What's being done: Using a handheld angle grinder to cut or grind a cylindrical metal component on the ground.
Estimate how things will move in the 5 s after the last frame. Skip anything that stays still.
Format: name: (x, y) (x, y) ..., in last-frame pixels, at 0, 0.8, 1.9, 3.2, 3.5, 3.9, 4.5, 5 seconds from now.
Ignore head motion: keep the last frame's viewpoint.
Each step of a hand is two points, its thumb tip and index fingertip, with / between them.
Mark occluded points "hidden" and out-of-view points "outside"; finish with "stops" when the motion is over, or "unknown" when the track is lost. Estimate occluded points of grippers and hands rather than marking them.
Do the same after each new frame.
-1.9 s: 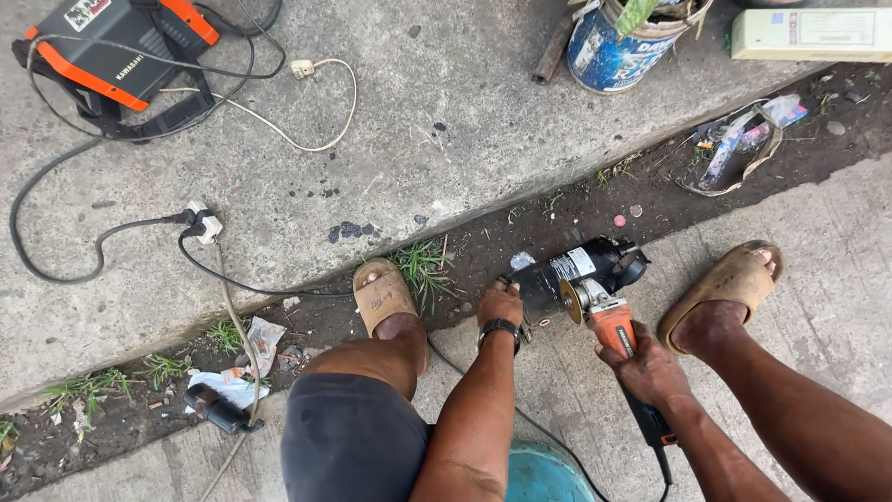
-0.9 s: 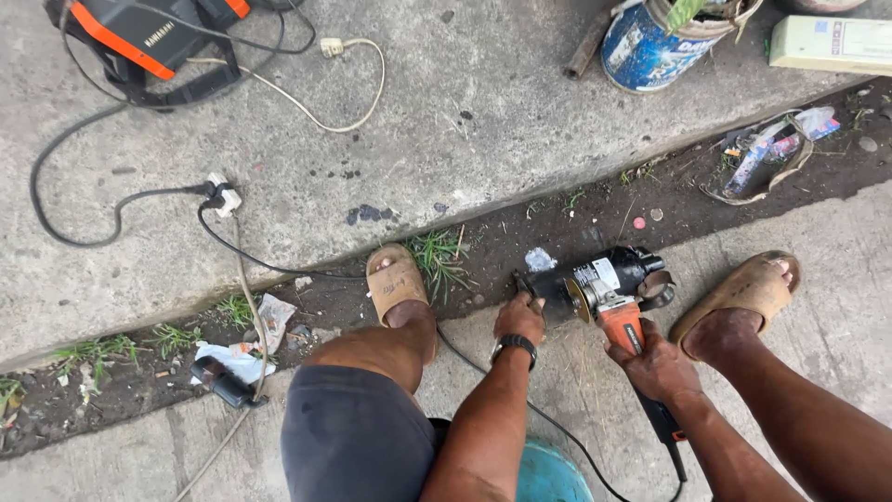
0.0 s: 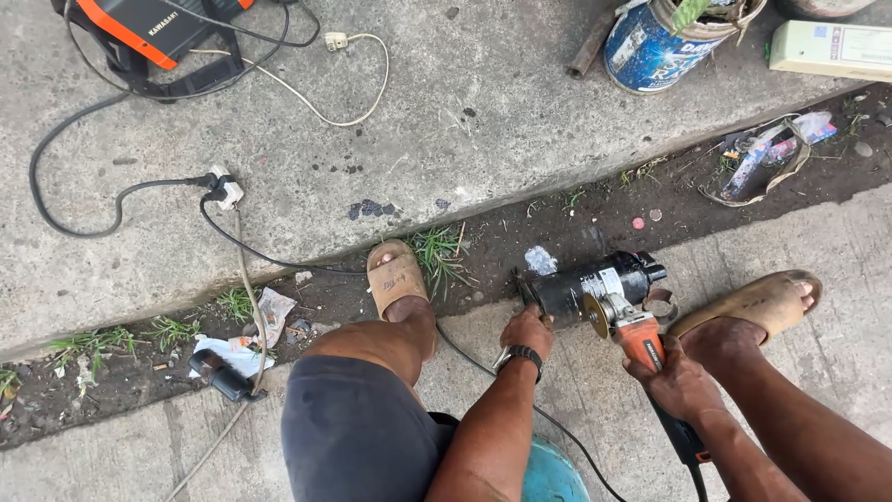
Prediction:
orange and black angle grinder: (643, 349) (631, 347) (627, 325) (656, 317) (672, 308) (637, 307) (585, 324) (601, 318)
black cylindrical metal compressor: (588, 289) (588, 288) (586, 288) (581, 285) (555, 268) (534, 269) (538, 270) (535, 283)
left hand: (545, 318)/(542, 317) (546, 317)/(540, 316) (546, 319)/(538, 310) (541, 294)/(539, 303) (498, 263)/(492, 273) (476, 287)/(489, 288) (492, 302)/(492, 308) (498, 305)/(477, 279)
right hand: (671, 357)/(705, 334) (689, 344)/(709, 318) (609, 336)/(633, 331) (641, 314)/(648, 318) (658, 304)/(665, 306) (619, 305)/(631, 301) (571, 334)/(598, 319) (584, 327)/(606, 319)

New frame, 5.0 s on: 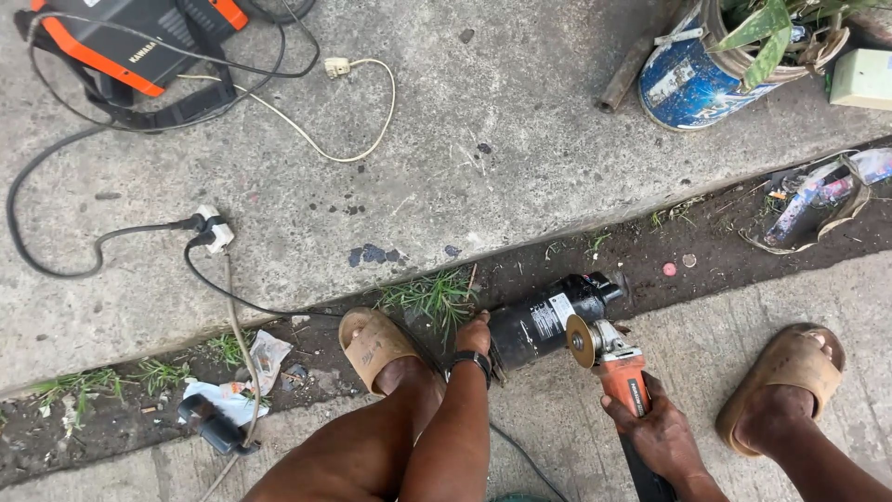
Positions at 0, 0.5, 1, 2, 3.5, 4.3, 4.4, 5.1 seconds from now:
orange and black angle grinder: (626, 386) (653, 374) (609, 387) (584, 416) (577, 388) (591, 418) stops
black cylindrical metal compressor: (548, 321) (552, 303) (553, 308) (564, 316) (564, 321) (563, 333) (562, 336) (560, 349)
left hand: (508, 344)/(486, 312) (487, 267)/(483, 262) (486, 283)/(487, 283) (490, 309)/(488, 299) (489, 320)/(486, 307) (488, 339)/(483, 318) (487, 343)/(482, 323) (486, 366)/(480, 342)
right hand: (607, 399)/(630, 384) (632, 379)/(650, 372) (591, 393)/(609, 380) (566, 426)/(588, 410) (556, 396)/(578, 383) (571, 426)/(600, 413) (567, 424)/(596, 412) (568, 431)/(594, 419)

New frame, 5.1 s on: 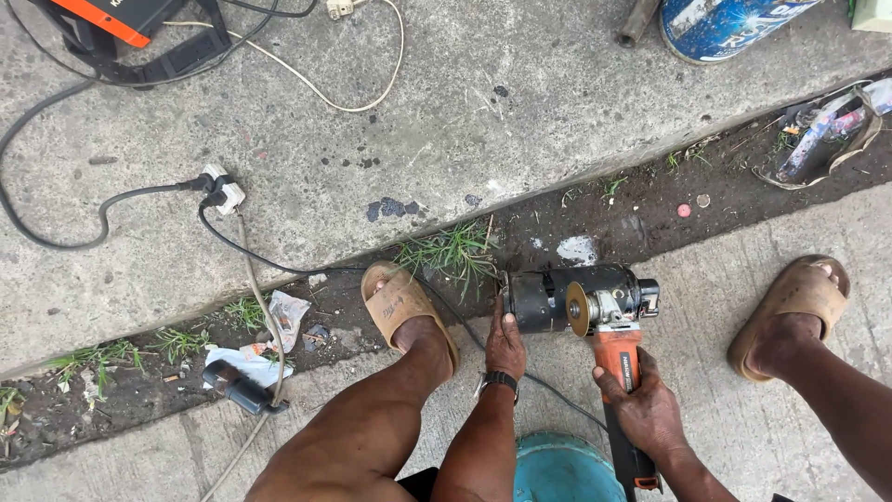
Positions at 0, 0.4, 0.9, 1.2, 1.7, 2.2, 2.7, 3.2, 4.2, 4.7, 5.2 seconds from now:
orange and black angle grinder: (617, 360) (613, 360) (611, 353) (605, 336) (598, 317) (595, 322) (601, 324) (598, 318) (598, 320) (595, 309) (594, 304)
black cylindrical metal compressor: (577, 297) (578, 286) (570, 256) (571, 253) (570, 247) (571, 256) stops
left hand: (508, 317)/(499, 295) (508, 300)/(496, 279) (512, 262)/(515, 268) (511, 258)/(518, 255) (489, 230)/(494, 249) outside outside outside outside outside outside
right hand: (599, 369)/(621, 357) (598, 371)/(618, 354) (595, 362)/(615, 346) (589, 344)/(608, 328) (584, 329)/(604, 312) (582, 331)/(596, 321) (583, 323)/(598, 315) (582, 319)/(601, 316) (582, 326)/(603, 318) (579, 312)/(608, 306) (577, 307)/(610, 296)

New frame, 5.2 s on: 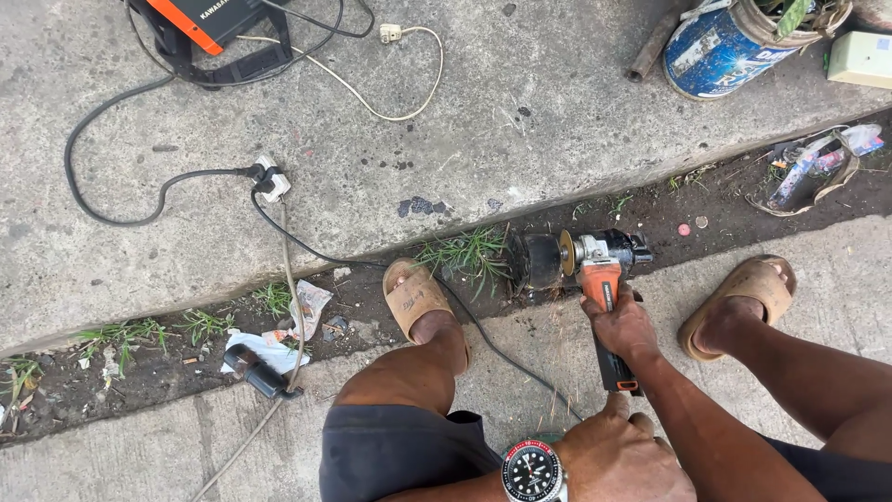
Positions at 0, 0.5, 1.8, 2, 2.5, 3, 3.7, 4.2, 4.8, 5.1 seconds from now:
orange and black angle grinder: (602, 290) (601, 292) (600, 297) (601, 296) (601, 298) (599, 302) (599, 325) (613, 339) (630, 322) (630, 322)
left hand: (671, 487)/(656, 494) (668, 493)/(660, 495) (657, 487)/(644, 492) (659, 481)/(639, 478) (663, 493)/(637, 496) (657, 483)/(635, 488) (660, 484)/(636, 478) (538, 261)/(523, 287) (507, 233)/(508, 264) (513, 249)/(504, 250)
right hand: (585, 298)/(615, 293) (585, 299)/(613, 298) (587, 307)/(612, 306) (587, 306)/(610, 306) (586, 309)/(609, 308) (585, 314)/(609, 311) (586, 334)/(607, 330) (600, 346)/(617, 341) (617, 326)/(632, 319) (616, 326)/(628, 321)

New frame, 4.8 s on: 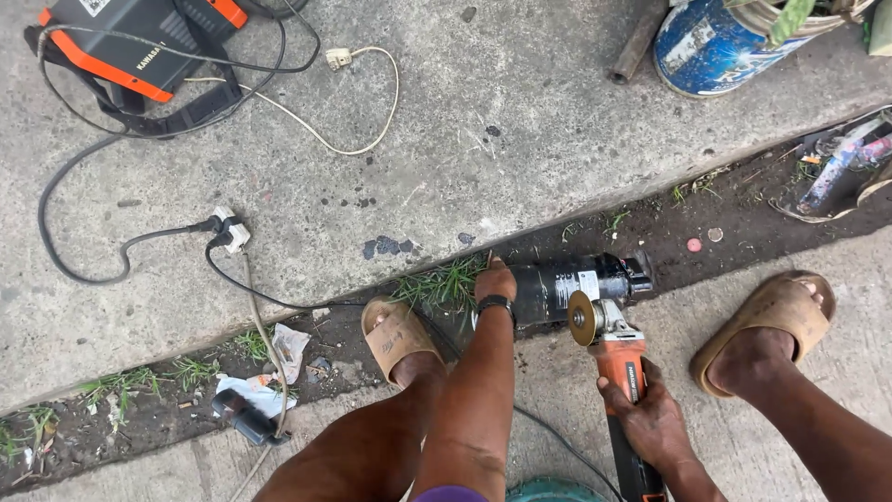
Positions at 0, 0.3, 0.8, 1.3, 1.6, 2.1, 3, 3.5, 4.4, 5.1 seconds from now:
orange and black angle grinder: (622, 371) (621, 372) (618, 407) (609, 407) (609, 400) (604, 390) (606, 399) stops
black cylindrical metal compressor: (569, 289) (572, 290) (578, 308) (580, 309) (582, 308) (583, 310) (583, 319) (583, 321) (584, 320) (583, 311)
left hand: (496, 255)/(501, 287) (503, 273)/(497, 272) (503, 308)/(497, 296) (509, 312)/(503, 299) (511, 315)/(502, 300) (510, 313)/(504, 301) (510, 326)/(501, 309) (510, 328)/(501, 311) (511, 327)/(502, 309) (509, 317)/(502, 299)
right hand: (604, 379)/(627, 364) (603, 381)/(621, 368) (604, 419)/(624, 404) (594, 419)/(621, 393) (593, 414)/(619, 389) (589, 401)/(613, 382) (588, 412)/(629, 383) (589, 413)/(615, 393) (587, 408)/(620, 385) (587, 413)/(624, 391)

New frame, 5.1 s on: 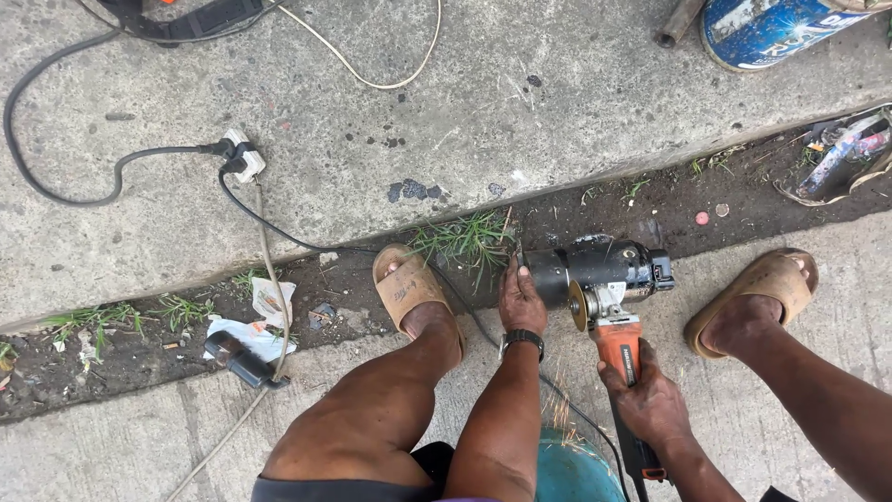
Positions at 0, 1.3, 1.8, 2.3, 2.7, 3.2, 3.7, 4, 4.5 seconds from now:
orange and black angle grinder: (619, 354) (617, 341) (616, 319) (616, 325) (616, 334) stops
right hand: (605, 361)/(635, 344) (604, 348)/(626, 333) (587, 327)/(629, 308) (599, 334)/(626, 318) (598, 341)/(629, 323) (598, 335)/(622, 321) (600, 338)/(621, 324) (600, 340)/(619, 322) (600, 342)/(621, 329)

